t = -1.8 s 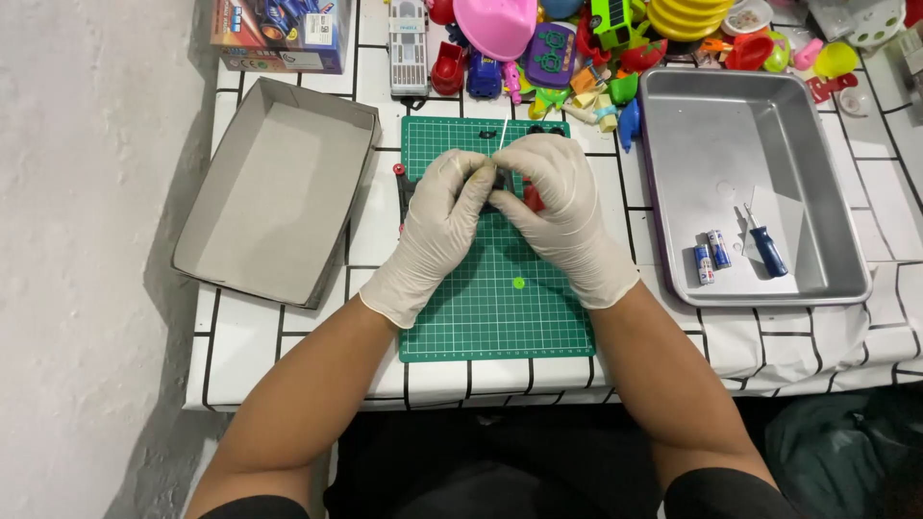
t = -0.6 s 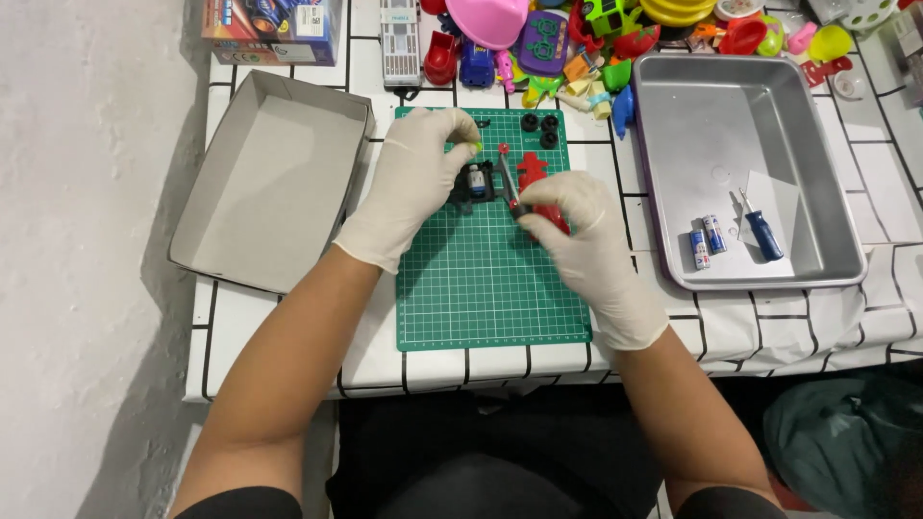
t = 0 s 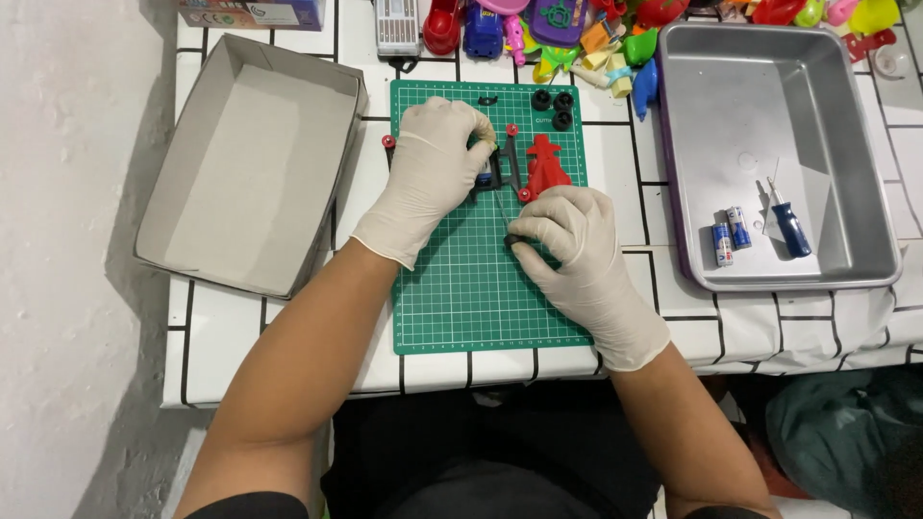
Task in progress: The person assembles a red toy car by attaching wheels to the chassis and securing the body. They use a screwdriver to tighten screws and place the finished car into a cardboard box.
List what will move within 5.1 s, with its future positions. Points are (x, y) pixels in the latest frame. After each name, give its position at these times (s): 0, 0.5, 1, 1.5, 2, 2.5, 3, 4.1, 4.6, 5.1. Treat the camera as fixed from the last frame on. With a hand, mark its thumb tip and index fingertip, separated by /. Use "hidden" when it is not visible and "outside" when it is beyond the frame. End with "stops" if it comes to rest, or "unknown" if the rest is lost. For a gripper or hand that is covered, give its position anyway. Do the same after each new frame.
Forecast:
black toy car chassis with red rollers: (486, 172) (486, 172) (486, 172) (486, 172) (486, 172) (486, 172) (449, 170) (456, 121) (467, 117) (469, 112)
small green gear: hidden hidden hidden hidden hidden hidden (462, 121) (443, 77) (453, 80) hidden
black wheel with metal axle: (513, 239) (511, 238) (507, 236) (496, 224) (495, 217) (497, 214) (506, 169) (519, 91) (530, 95) (533, 93)
left hand: (485, 144)/(487, 150) (487, 146)/(488, 154) (478, 148)/(485, 162) (478, 149)/(485, 161) (481, 148)/(486, 162) (479, 151)/(482, 165) (454, 119)/(461, 108) (448, 82)/(442, 66) (460, 86)/(452, 74) (463, 85)/(443, 59)
right hand: (514, 237)/(513, 229) (511, 236)/(510, 227) (509, 228)/(505, 224) (500, 216)/(500, 215) (499, 213)/(500, 205) (501, 209)/(501, 201) (517, 162)/(514, 146) (507, 94)/(530, 64) (520, 102)/(532, 78) (525, 104)/(539, 77)

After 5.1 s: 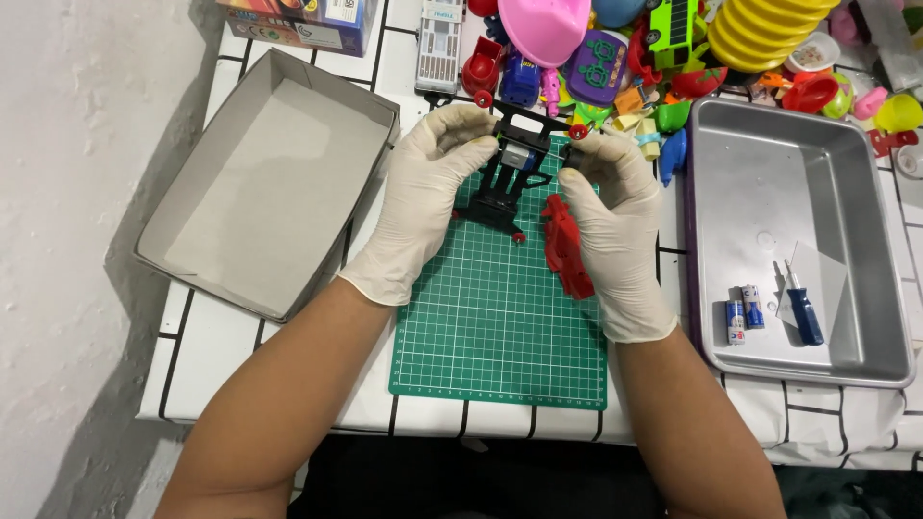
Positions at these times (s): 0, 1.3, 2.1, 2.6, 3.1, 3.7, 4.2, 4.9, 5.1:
black toy car chassis with red rollers: (509, 170) (522, 177) (527, 187) (526, 190) (523, 193) (521, 197) (553, 160) (463, 144) (459, 143)
small green gear: hidden hidden hidden (509, 156) (510, 159) (556, 134) (600, 110) (524, 145) (518, 173)
black wheel with metal axle: (571, 156) (581, 151) (582, 154) (581, 157) (573, 161) (566, 170) (539, 182) (498, 200) (479, 198)
left hand: (502, 137)/(486, 110) (506, 151)/(512, 128) (508, 154)/(513, 130) (512, 156)/(519, 131) (515, 160)/(520, 136) (516, 162)/(522, 141) (482, 139)/(505, 111) (503, 132)/(503, 133) (497, 128)/(516, 138)
right hand: (562, 166)/(580, 141) (575, 159)/(585, 127) (575, 164)/(586, 130) (576, 164)/(585, 137) (563, 167)/(571, 142) (553, 179)/(563, 158) (615, 154)/(608, 139) (505, 203)/(496, 192) (480, 219)/(474, 207)

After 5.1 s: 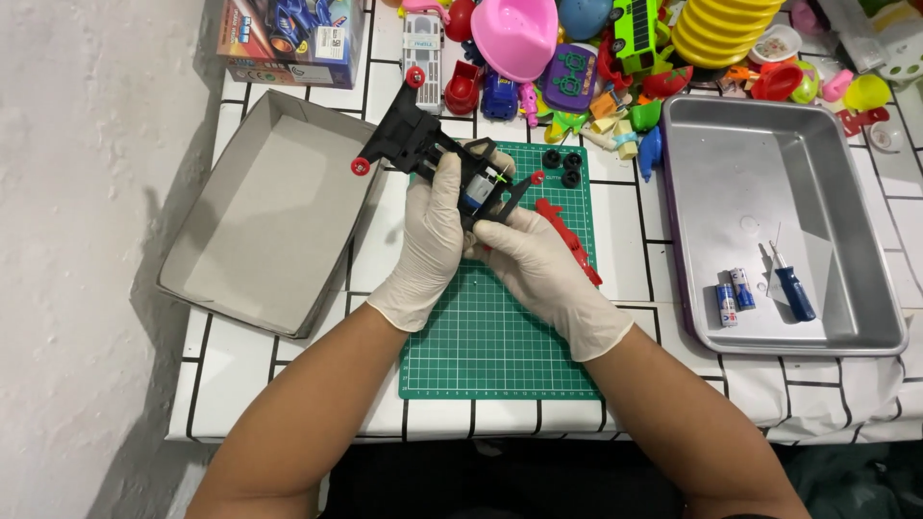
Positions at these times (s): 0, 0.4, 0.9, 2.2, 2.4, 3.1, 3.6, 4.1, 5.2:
black toy car chassis with red rollers: (444, 156) (413, 151) (425, 150) (427, 149) (427, 151) (433, 150) (429, 151) (434, 148) (439, 150)
small green gear: (500, 177) (463, 158) (471, 166) (468, 175) stops
black wheel with metal axle: (468, 204) (441, 203) (445, 205) hidden hidden hidden hidden hidden hidden
left hand: (475, 139)/(496, 146) (417, 123)/(442, 113) (390, 133)/(406, 118) (410, 141)/(445, 113) (411, 144)/(443, 115) (415, 147)/(429, 126) (411, 147)/(425, 115) (424, 151)/(446, 126) (431, 159)/(441, 125)
right hand: (470, 223)/(464, 212) (481, 215)/(463, 194) (492, 296)/(481, 287) (482, 237)/(481, 234) (476, 234)/(474, 232) (471, 233)/(472, 231) (467, 233)/(469, 236) (465, 238)/(467, 234) (476, 240)/(478, 234)

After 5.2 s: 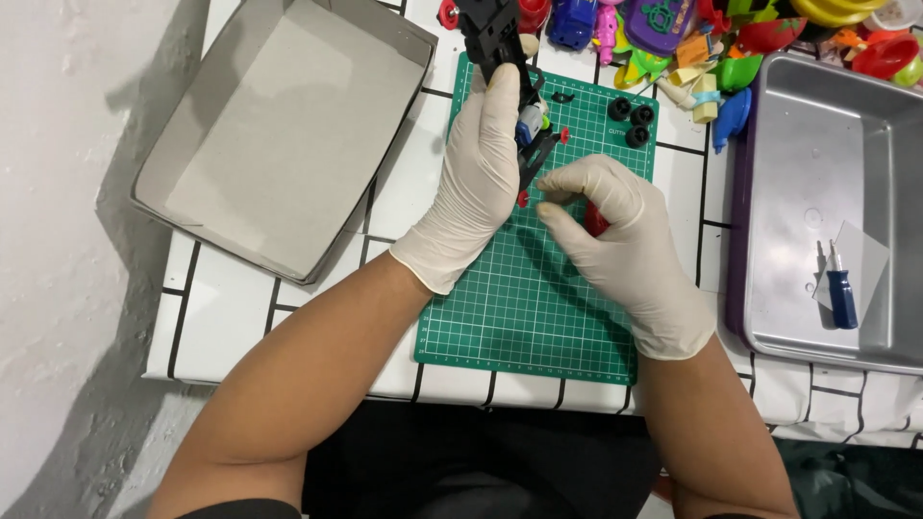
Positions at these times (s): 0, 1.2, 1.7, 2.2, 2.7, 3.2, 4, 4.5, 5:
black toy car chassis with red rollers: (513, 79) (521, 77) (524, 79) (517, 78) (520, 78) (515, 73) (520, 82) (526, 84) (477, 54)
small green gear: (545, 123) hidden hidden (549, 126) (551, 127) (549, 124) (565, 131) (566, 137) (529, 102)
left hand: (504, 89)/(520, 46) (511, 80)/(524, 41) (515, 83)/(528, 45) (515, 77)/(546, 38) (513, 78)/(543, 40) (508, 74)/(547, 55) (492, 62)/(568, 72) (497, 63)/(569, 75) (438, 37)/(519, 37)
right hand: (540, 202)/(546, 195) (524, 203)/(528, 204) (522, 204)/(530, 202) (535, 205)/(545, 201) (527, 200)/(529, 199) (524, 199)/(531, 198) (609, 155)/(609, 150) (602, 158)/(600, 167) (687, 143)/(665, 126)

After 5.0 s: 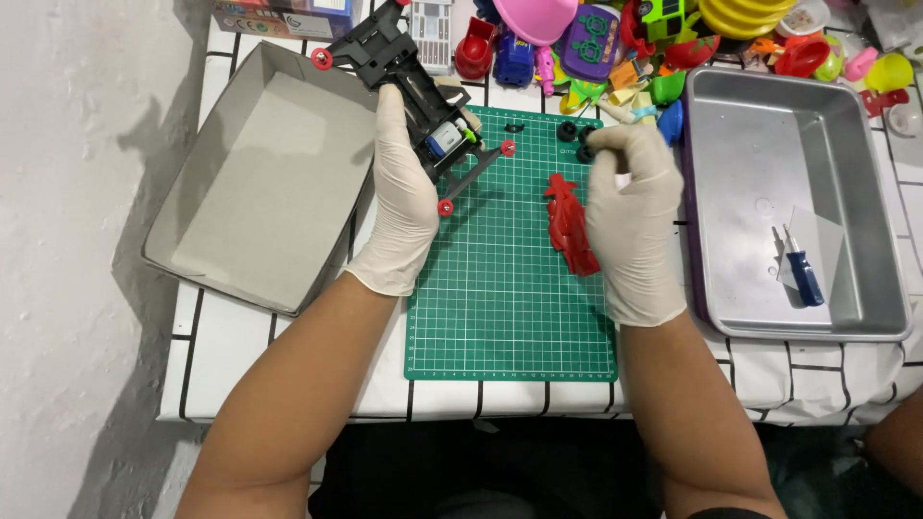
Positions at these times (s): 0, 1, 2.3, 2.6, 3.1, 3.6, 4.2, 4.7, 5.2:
black toy car chassis with red rollers: (420, 102) (492, 135) (486, 131) (489, 132) (493, 134) (497, 138) stops
small green gear: (470, 136) (520, 187) (516, 182) (516, 183) (517, 187) (518, 191) stops
black toy wheel: (584, 154) (595, 150) (538, 175) (538, 177) (538, 180) (534, 185) stops
left hand: (385, 93)/(453, 84) (472, 110)/(528, 153) (469, 107)/(516, 124) (475, 108)/(514, 122) (487, 118)/(530, 126) (501, 129)/(540, 139) (497, 137)/(539, 147) (494, 133)/(543, 148) (490, 135)/(543, 151)
right hand: (614, 153)/(592, 141) (586, 158)/(597, 139) (539, 182)/(534, 153) (539, 182)/(534, 155) (537, 185)/(534, 162) (534, 190)/(532, 169) (526, 195)/(527, 174) stops

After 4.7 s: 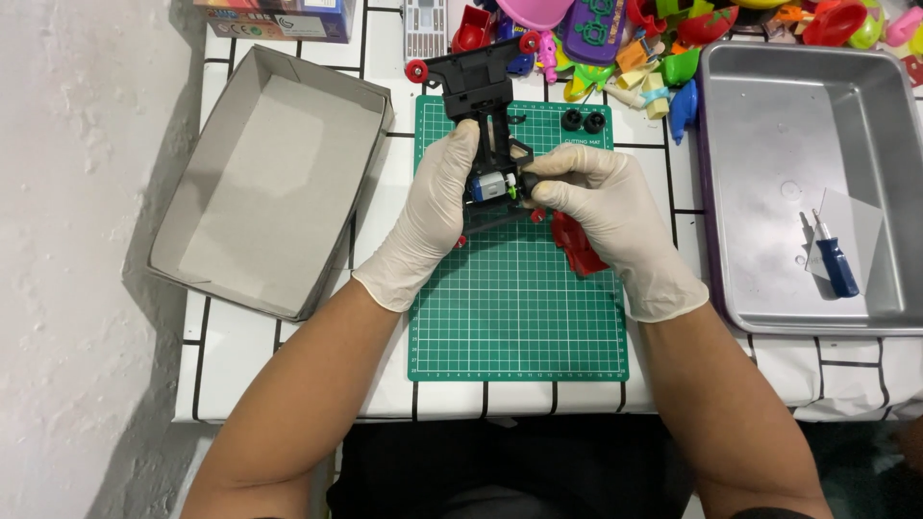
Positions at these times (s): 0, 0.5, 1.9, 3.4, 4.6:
left hand: (481, 130)/(536, 142) (477, 131)/(535, 145) (517, 127)/(527, 153) (523, 129)/(527, 161) (522, 133)/(535, 156)
right hand: (522, 191)/(524, 168) (523, 192)/(526, 167) (539, 183)/(538, 150) (534, 183)/(547, 156) (541, 167)/(532, 170)

